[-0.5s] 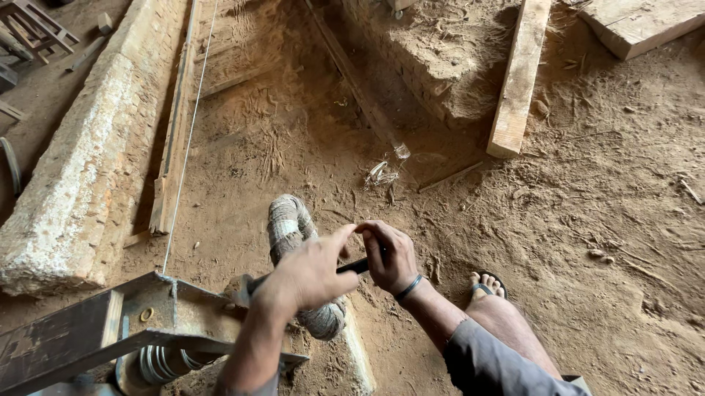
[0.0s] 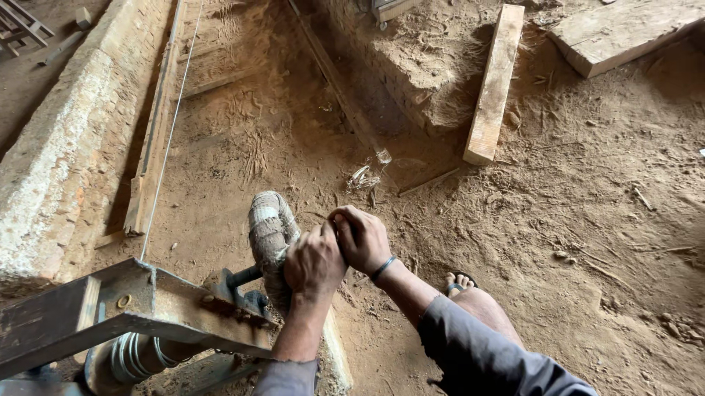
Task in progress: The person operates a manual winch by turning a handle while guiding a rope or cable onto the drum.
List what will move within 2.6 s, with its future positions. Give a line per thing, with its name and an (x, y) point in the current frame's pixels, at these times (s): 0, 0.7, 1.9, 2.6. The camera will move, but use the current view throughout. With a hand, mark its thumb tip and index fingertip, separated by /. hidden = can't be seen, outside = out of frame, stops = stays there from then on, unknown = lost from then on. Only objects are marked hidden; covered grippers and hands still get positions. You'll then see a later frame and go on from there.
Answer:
winch crank handle with cloth-wrapped wheel: (297, 255) (297, 241) (303, 227) (303, 225)
left hand: (330, 238)/(325, 233) (323, 198)/(318, 211) (332, 183)/(325, 190) (336, 190)/(322, 190)
right hand: (340, 217)/(334, 217) (331, 191)/(332, 181) (338, 211)/(332, 174) (332, 218)/(326, 171)

